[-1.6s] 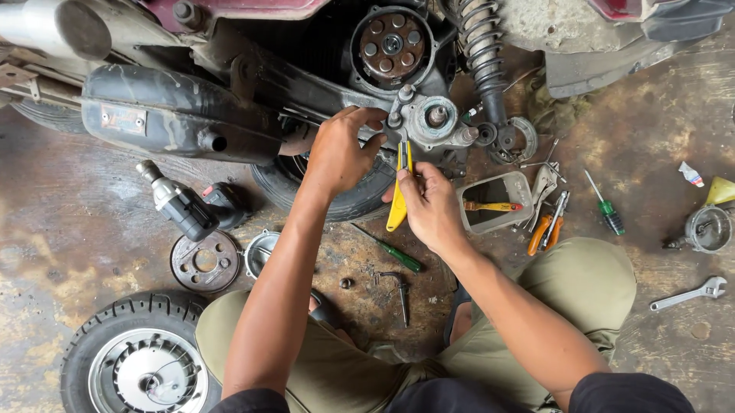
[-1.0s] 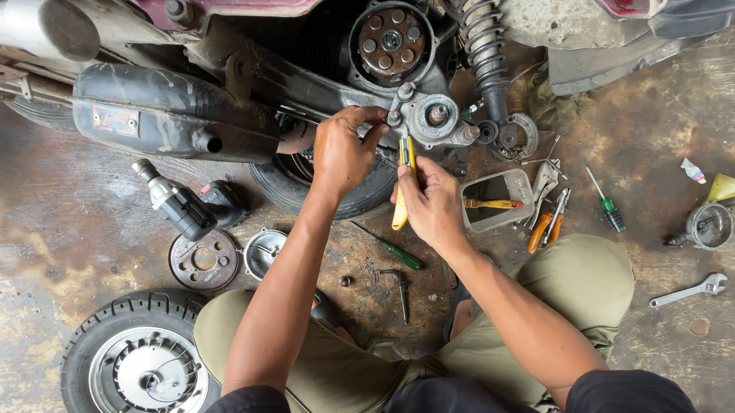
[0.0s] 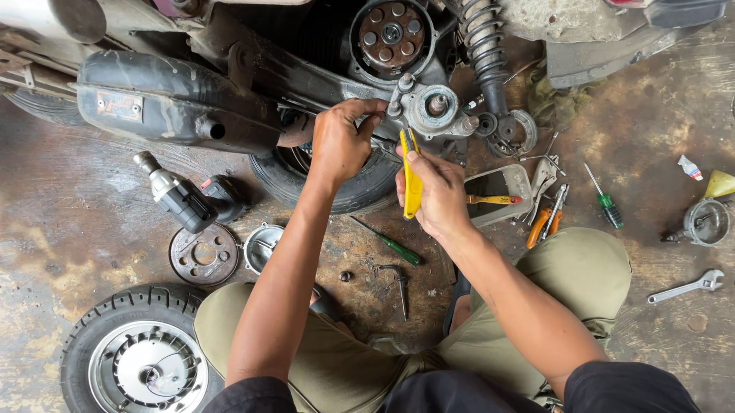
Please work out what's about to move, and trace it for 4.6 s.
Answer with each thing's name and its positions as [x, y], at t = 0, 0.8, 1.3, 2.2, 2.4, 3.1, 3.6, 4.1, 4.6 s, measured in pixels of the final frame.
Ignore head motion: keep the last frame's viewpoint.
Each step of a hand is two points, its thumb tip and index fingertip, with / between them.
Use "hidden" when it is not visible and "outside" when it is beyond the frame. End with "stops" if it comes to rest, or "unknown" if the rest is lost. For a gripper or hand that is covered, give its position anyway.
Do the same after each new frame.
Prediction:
yellow utility knife: [411, 173] [403, 173] [403, 174] [471, 170] [501, 75] [455, 66] stops
left hand: [377, 122]/[386, 109] [380, 122]/[385, 109] [382, 119]/[382, 112] [388, 92]/[387, 96] [389, 84]/[394, 85] [408, 77]/[399, 90] [407, 79]/[398, 93] [408, 78]/[400, 94] [406, 77]/[400, 103]
right hand: [409, 157]/[399, 149] [405, 158]/[394, 150] [403, 161]/[394, 152] [473, 161]/[460, 152] [508, 85]/[489, 60] [450, 77]/[439, 75] [457, 79]/[443, 80] [449, 86]/[436, 86] [449, 83]/[436, 79]

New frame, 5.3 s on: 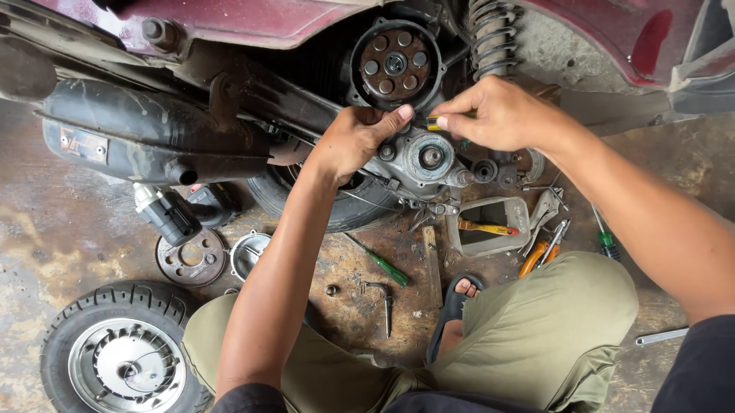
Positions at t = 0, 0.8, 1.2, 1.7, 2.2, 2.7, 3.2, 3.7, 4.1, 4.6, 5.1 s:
yellow utility knife: [450, 118] [433, 133] [461, 119] [392, 277] [396, 274] [403, 263] [411, 269] [409, 279] [405, 272] [426, 313] [385, 255]
left hand: [407, 113]/[400, 136] [410, 115]/[363, 158] [389, 113]/[373, 158] [389, 163]/[385, 143] [383, 165]/[387, 149] [386, 169]/[389, 150] [387, 169]/[390, 150] [397, 168]/[391, 149] [397, 166]/[390, 151] [384, 161]/[386, 141] [338, 196]/[332, 191]
right hand: [447, 127]/[435, 120] [449, 127]/[431, 116] [475, 115]/[457, 103] [430, 223]/[433, 196] [409, 208]/[422, 190] [408, 194]/[423, 179] [414, 203]/[427, 187] [416, 207]/[422, 197] [422, 201]/[424, 189] [436, 248]/[451, 235] [398, 245]/[394, 236]

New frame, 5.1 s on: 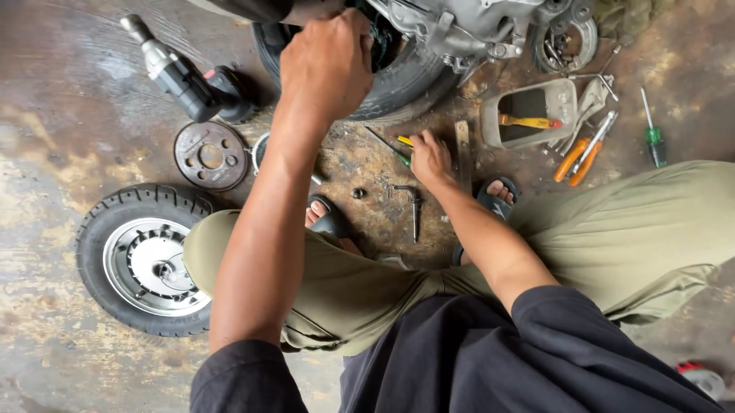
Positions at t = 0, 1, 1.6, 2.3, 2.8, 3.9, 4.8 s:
long green-handled flat screwdriver: [397, 153] hidden [472, 92] [470, 74] [465, 78] [463, 73] [452, 82]
left hand: [359, 40]/[352, 37] [381, 140]/[379, 140] outside outside outside outside outside
right hand: [417, 151]/[413, 142] [406, 175]/[406, 156] [480, 132]/[486, 85] [480, 107]/[470, 82] [473, 107]/[464, 87] [473, 113]/[463, 82] [461, 119]/[452, 91]

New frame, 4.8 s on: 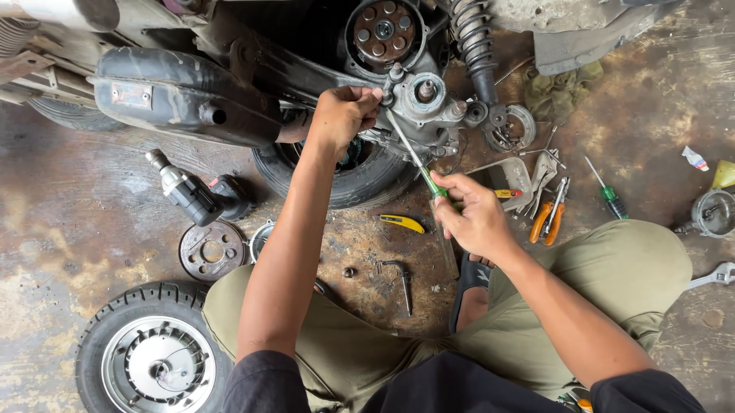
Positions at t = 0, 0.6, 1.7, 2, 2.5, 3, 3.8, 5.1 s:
long green-handled flat screwdriver: [426, 176] [423, 176] [425, 167] [422, 162] [409, 163] [402, 166] [413, 167] [415, 163]
left hand: [383, 88]/[377, 99] [381, 88]/[377, 98] [382, 89]/[380, 94] [383, 89]/[381, 94] [383, 95]/[387, 73] [382, 98]/[396, 71] [391, 65]/[395, 78] [390, 66]/[391, 71]
right hand: [438, 203]/[428, 182] [435, 203]/[424, 180] [431, 188]/[421, 168] [429, 186]/[422, 164] [404, 191]/[406, 168] [393, 194]/[401, 169] [412, 195]/[414, 171] [423, 187]/[418, 161]

